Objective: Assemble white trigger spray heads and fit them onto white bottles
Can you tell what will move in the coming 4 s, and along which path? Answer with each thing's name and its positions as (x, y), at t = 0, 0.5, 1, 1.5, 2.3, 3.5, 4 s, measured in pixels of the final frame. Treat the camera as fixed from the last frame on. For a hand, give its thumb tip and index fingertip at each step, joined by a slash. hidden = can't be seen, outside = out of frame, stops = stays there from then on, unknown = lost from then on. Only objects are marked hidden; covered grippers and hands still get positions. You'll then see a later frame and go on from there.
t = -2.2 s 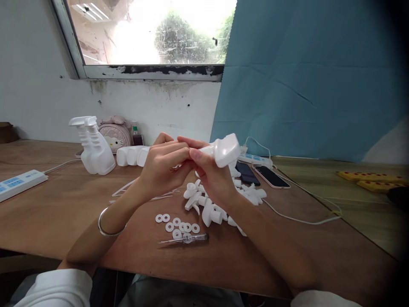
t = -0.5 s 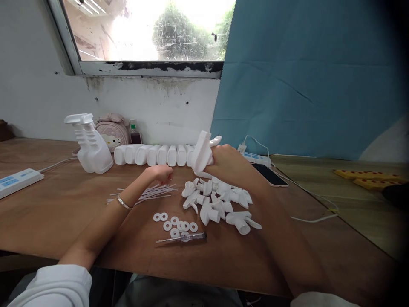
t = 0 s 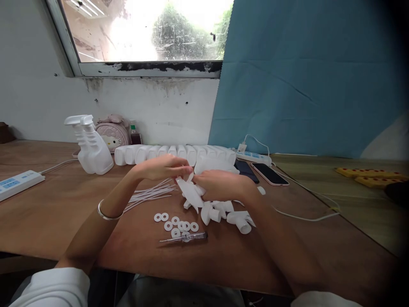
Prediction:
white trigger spray head: (190, 191) (175, 177) (169, 156) (166, 150) (168, 152) stops
clear-handled screwdriver: (185, 238) (185, 238) (185, 238) (163, 227) (196, 158) (176, 160) (179, 164)
left hand: (192, 171)/(186, 179) (169, 175)/(166, 170) (166, 159)/(164, 153) (163, 150)/(162, 146) (163, 152)/(164, 149) (169, 143)/(171, 145) (172, 145)/(171, 151)
right hand: (208, 194)/(203, 194) (201, 202)/(201, 195) (187, 238)/(184, 236) (182, 225)/(178, 227) (196, 158)/(202, 157) (181, 161)/(184, 163) (178, 162)/(178, 165)

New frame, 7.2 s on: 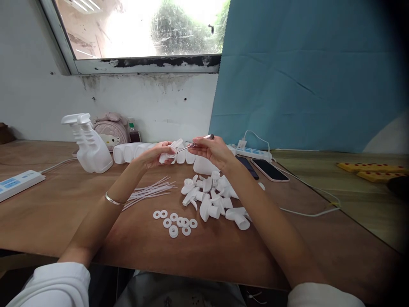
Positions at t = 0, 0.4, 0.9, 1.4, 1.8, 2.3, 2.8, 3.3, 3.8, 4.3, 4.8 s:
white trigger spray head: (171, 151) (163, 144) (159, 140) (173, 145) (163, 135) (160, 149) (182, 176) (183, 181) (183, 181) hidden hidden
clear-handled screwdriver: (197, 142) (203, 152) (175, 206) stops
white ring gasket: hidden hidden hidden (173, 165) (166, 180) hidden hidden hidden hidden hidden hidden
left hand: (176, 153)/(176, 147) (168, 144)/(169, 141) (161, 129)/(164, 136) (176, 152)/(176, 138) (169, 142)/(166, 129) (169, 145)/(164, 142) (189, 170)/(183, 175) (187, 170)/(185, 176) (106, 127)/(99, 122) (97, 146)/(74, 141) (100, 153)/(82, 149)
right hand: (193, 140)/(194, 142) (198, 133)/(200, 144) (166, 204)/(174, 202) (180, 160)/(171, 161) (165, 182)/(159, 182) (167, 197)/(167, 195) (187, 172)/(188, 169) (189, 173)/(189, 169) (189, 189)/(182, 176) (185, 191)/(182, 188) (173, 180)/(173, 178)

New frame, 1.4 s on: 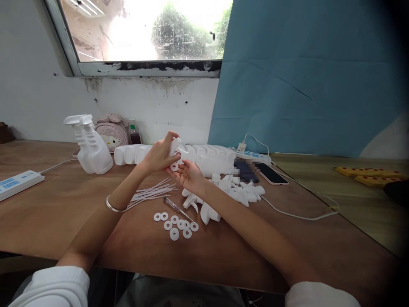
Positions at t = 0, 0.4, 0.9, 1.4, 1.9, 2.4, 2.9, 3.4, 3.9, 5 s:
white trigger spray head: (176, 147) (166, 137) (162, 150) (183, 178) (184, 183) (184, 183) hidden hidden hidden hidden
white ring gasket: (174, 167) (168, 182) hidden hidden hidden hidden hidden hidden hidden hidden
white plastic bottle: (99, 153) (99, 153) (99, 153) (99, 153) (99, 153) (99, 153) (97, 155) (97, 155) (96, 154) (84, 134)
white trigger spray head: (85, 119) (85, 119) (85, 119) (85, 119) (85, 119) (85, 119) (84, 120) (83, 120) (82, 120) (93, 100)
left hand: (178, 154)/(179, 140) (172, 144)/(169, 131) (171, 147)/(166, 144) (190, 172)/(184, 177) (188, 172)/(187, 178) (109, 128)/(102, 123) (99, 147)/(76, 142) (102, 154)/(84, 149) (104, 154)/(87, 151) (91, 136)/(73, 134)
right hand: (182, 162)/(173, 163) (167, 183)/(161, 184) (169, 199)/(168, 197) (189, 174)/(189, 171) (191, 175)/(190, 171) (190, 191)/(183, 178) (186, 193)/(183, 190) (175, 182)/(174, 180) (160, 183)/(163, 181) (173, 178)/(174, 173)

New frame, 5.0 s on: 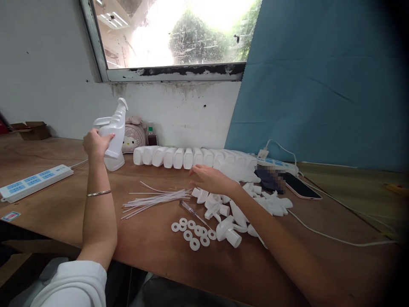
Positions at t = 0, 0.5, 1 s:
white plastic bottle: (114, 135) (203, 123) (239, 138)
white trigger spray head: (122, 104) (275, 106) (369, 124)
left hand: (116, 136)/(101, 134) (183, 134)/(176, 114) (206, 161)/(210, 138)
right hand: (192, 182)/(192, 177) (250, 124)/(228, 123) (342, 102)/(332, 116)

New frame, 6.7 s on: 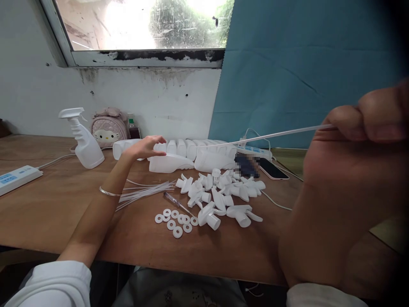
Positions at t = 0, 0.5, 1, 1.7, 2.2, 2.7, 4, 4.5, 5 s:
clear-handled screwdriver: (178, 204) (178, 204) (178, 204) (178, 204) (178, 204) (178, 204) (178, 204) (175, 199) (208, 181)
white trigger spray head: hidden (264, 108) (221, 132) (224, 130) (223, 127) (227, 121) (167, 177) (166, 183) (163, 180)
thin white dip tube: hidden (199, 151) (173, 169) (129, 181) (128, 181) (129, 181) (135, 183) stops
left hand: (167, 154)/(166, 144) (202, 164)/(204, 156) (200, 150)/(197, 148) (203, 148)/(201, 149) (205, 149)/(204, 148) (209, 154)/(212, 147) (170, 183)/(178, 173) (168, 174)/(171, 183) (167, 175)/(169, 185)

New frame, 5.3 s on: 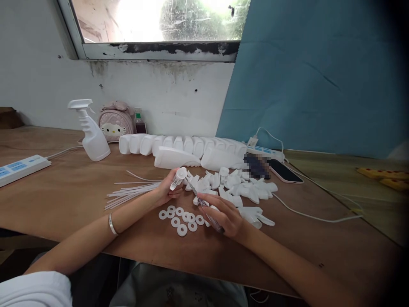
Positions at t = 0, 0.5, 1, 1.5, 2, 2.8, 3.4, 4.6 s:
clear-handled screwdriver: (204, 207) (202, 216) (203, 212) (202, 216) (213, 210) (217, 202) (218, 203) (211, 222)
white trigger spray head: (179, 177) (181, 185) (182, 186) (183, 188) (183, 190) (181, 190) (181, 195) (179, 199)
left hand: (181, 170)/(176, 185) (182, 176)/(178, 192) (184, 177)/(181, 191) (186, 179)/(181, 191) (186, 182)/(181, 192) (186, 183)/(179, 194) (187, 187)/(181, 197) (188, 191)/(179, 201)
right hand: (206, 215)/(203, 216) (202, 215)/(199, 215) (202, 210)/(201, 212) (202, 216)/(200, 220) (204, 205)/(200, 205) (204, 197)/(203, 198) (204, 200)/(202, 203) (203, 220)/(196, 221)

